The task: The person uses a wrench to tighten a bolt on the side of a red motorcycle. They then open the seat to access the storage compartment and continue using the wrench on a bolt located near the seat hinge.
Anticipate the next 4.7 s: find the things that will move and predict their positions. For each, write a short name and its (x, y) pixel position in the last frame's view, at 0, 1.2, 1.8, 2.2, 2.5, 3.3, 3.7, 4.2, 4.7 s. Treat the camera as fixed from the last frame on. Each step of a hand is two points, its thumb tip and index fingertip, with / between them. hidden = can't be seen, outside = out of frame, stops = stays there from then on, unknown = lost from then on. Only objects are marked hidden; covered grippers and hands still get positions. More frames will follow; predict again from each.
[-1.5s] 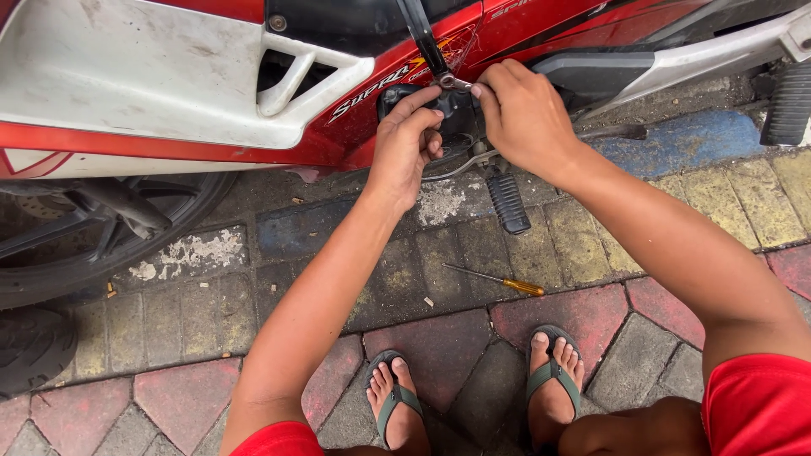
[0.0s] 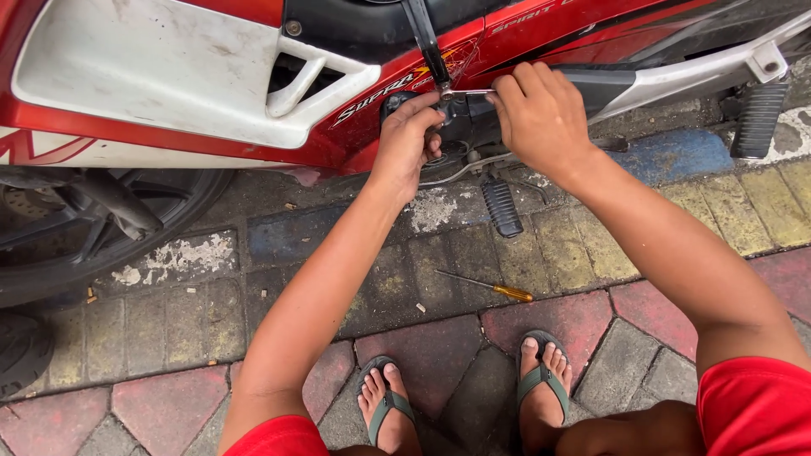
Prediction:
silver combination wrench: (479, 91) (482, 81) (462, 105) (484, 93) (479, 79) (472, 103) (499, 96) (487, 103) (491, 93)
right hand: (494, 92)/(502, 89) (495, 73)/(518, 74) (477, 116)/(480, 137) (503, 95)/(516, 96) (498, 68)/(520, 68) (490, 115)/(501, 128) (519, 103)/(528, 109) (507, 105)/(517, 107) (517, 96)/(520, 94)

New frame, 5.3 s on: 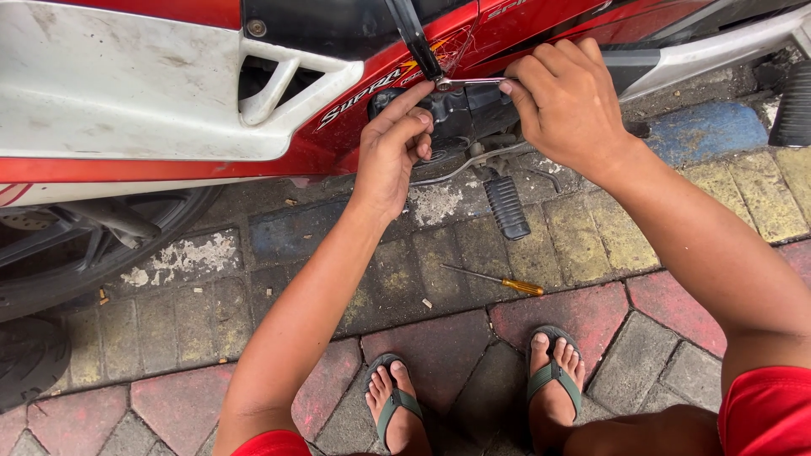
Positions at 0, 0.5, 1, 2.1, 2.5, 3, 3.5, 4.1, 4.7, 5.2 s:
silver combination wrench: (482, 80) (481, 73) (474, 105) (477, 83) (487, 76) (477, 71) (471, 70) (475, 68) (475, 63) (476, 71)
left hand: (423, 120)/(431, 84) (427, 124)/(433, 92) (428, 117)/(433, 79) (438, 115)/(435, 79) (438, 117)/(439, 83) (441, 117)/(440, 82) (433, 102)/(439, 75) (434, 122)/(442, 80) (427, 128)/(439, 73) (434, 112)/(444, 80)
right hand: (511, 79)/(516, 77) (507, 67)/(534, 67) (501, 111)/(508, 113) (510, 94)/(519, 102) (517, 78)/(526, 80) (512, 66)/(527, 75) (507, 67)/(514, 75) (499, 70)/(511, 69) (499, 65)/(512, 64) (505, 68)/(518, 71)

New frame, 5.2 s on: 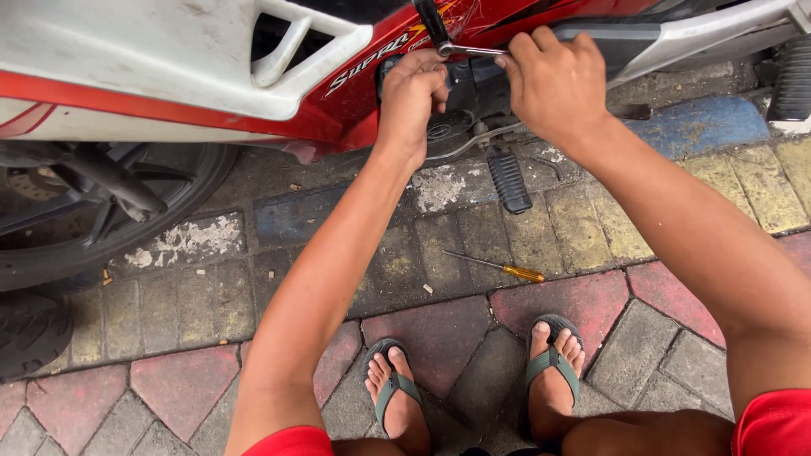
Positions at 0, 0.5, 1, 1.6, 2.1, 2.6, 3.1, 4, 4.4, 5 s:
silver combination wrench: (480, 51) (492, 46) (483, 60) (486, 60) (477, 87) (486, 69) (480, 65) (491, 111) (496, 103) (499, 83)
left hand: (439, 90)/(449, 60) (420, 61)/(435, 13) (421, 29)/(411, 27) (430, 39)/(417, 46) (422, 66)/(423, 49) (436, 92)/(431, 92) (430, 77)/(422, 101) (440, 97)/(434, 66) (440, 103)/(437, 66) (448, 63)/(437, 72)
right hand: (509, 48)/(521, 51) (525, 58)/(534, 61) (509, 56)/(518, 52) (518, 50)/(531, 47) (496, 103)/(494, 118) (511, 70)/(517, 68) (510, 59)/(524, 57) (509, 122)/(505, 126) (513, 107)/(508, 122) (518, 93)/(501, 108)

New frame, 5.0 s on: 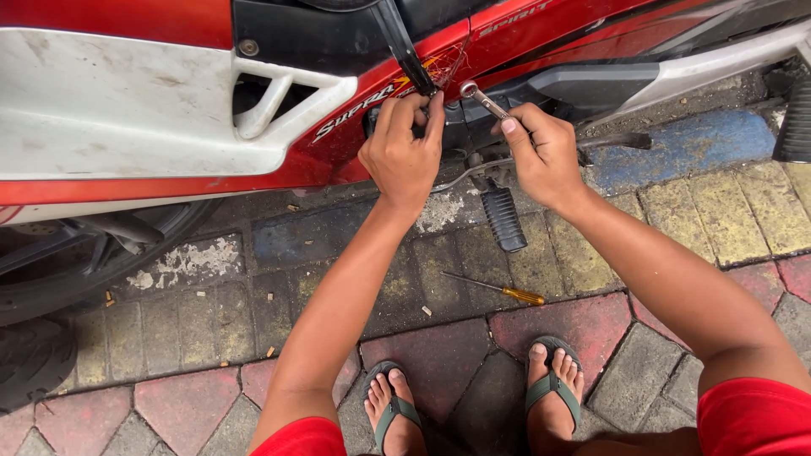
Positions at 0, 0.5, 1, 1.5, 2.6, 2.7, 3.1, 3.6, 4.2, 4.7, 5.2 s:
silver combination wrench: (492, 106) (493, 96) (488, 100) (484, 103) (480, 102) (478, 99) (469, 93) (454, 111) (481, 99) (478, 87) (474, 108)
left hand: (436, 91)/(426, 100) (432, 95)/(423, 102) (434, 96)/(425, 97) (437, 96)/(434, 100) (434, 102)/(424, 97) (423, 110)/(418, 99) (428, 123)/(431, 114) (422, 118)/(431, 110) (426, 124)/(436, 105) (423, 125)/(429, 100) (420, 122)/(427, 96)
right hand: (511, 117)/(495, 131) (515, 109)/(499, 123) (508, 117)/(502, 124) (506, 119)/(500, 123) (503, 117)/(501, 116) (503, 109)/(503, 109) (495, 92)/(500, 93) (470, 123)/(462, 145) (511, 102)/(508, 97) (505, 79)/(518, 71) (500, 115)/(496, 121)

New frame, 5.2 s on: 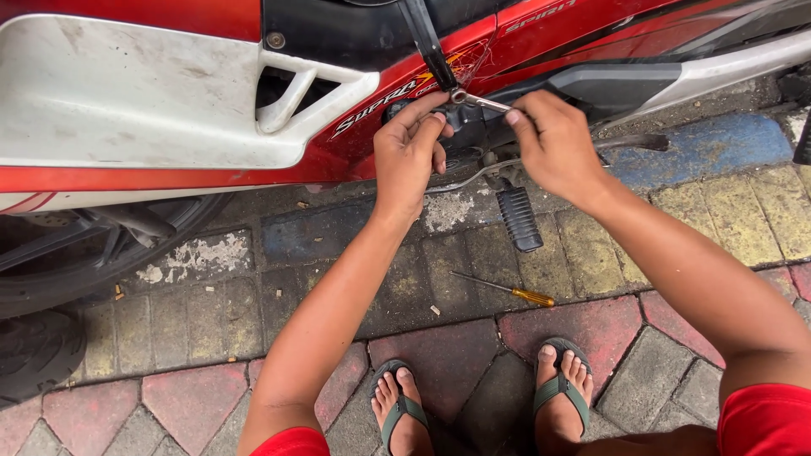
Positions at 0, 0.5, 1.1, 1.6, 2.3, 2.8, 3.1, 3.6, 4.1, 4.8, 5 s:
silver combination wrench: (489, 104) (501, 94) (493, 85) (495, 106) (494, 81) (503, 102) (545, 104) (554, 71) (530, 68) (544, 63) (536, 57)
left hand: (435, 117)/(443, 91) (437, 119)/(446, 96) (442, 124)/(448, 100) (441, 121)/(443, 89) (440, 123)/(447, 91) (452, 119)/(453, 87) (450, 110)/(450, 84) outside (530, 28)/outside (486, 65)/outside (476, 67)/outside
right hand: (515, 112)/(510, 118) (532, 93)/(535, 94) (524, 81)/(535, 81) (520, 111)/(514, 117) (531, 73)/(540, 72) (523, 109)/(516, 108) (571, 109)/(562, 107) (613, 69)/(585, 70) (564, 85)/(557, 90) (571, 70)/(572, 55) (570, 62)/(564, 45)

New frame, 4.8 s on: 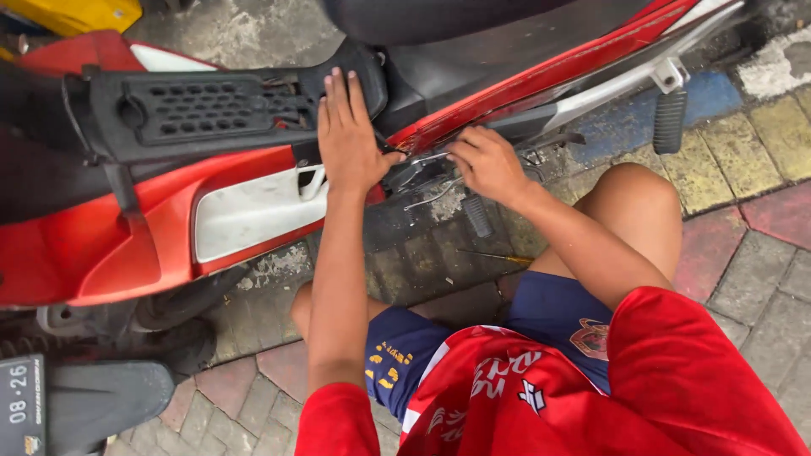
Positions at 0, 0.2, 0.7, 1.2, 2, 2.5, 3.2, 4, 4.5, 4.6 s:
left hand: (404, 155)/(348, 76) (400, 155)/(345, 80) (396, 155)/(338, 82) (399, 157)/(340, 80) (399, 167)/(355, 119) (402, 164)/(357, 121) (411, 172)/(355, 119) (412, 160)/(356, 121) stops
right hand: (453, 156)/(448, 149) (449, 153)/(440, 147) (441, 152)/(440, 147) (443, 169)/(441, 168) (449, 158)/(457, 155) (448, 161)/(457, 156) (449, 160)/(450, 157) (443, 178)/(441, 184) (457, 158)/(458, 155) (453, 156)/(458, 154)

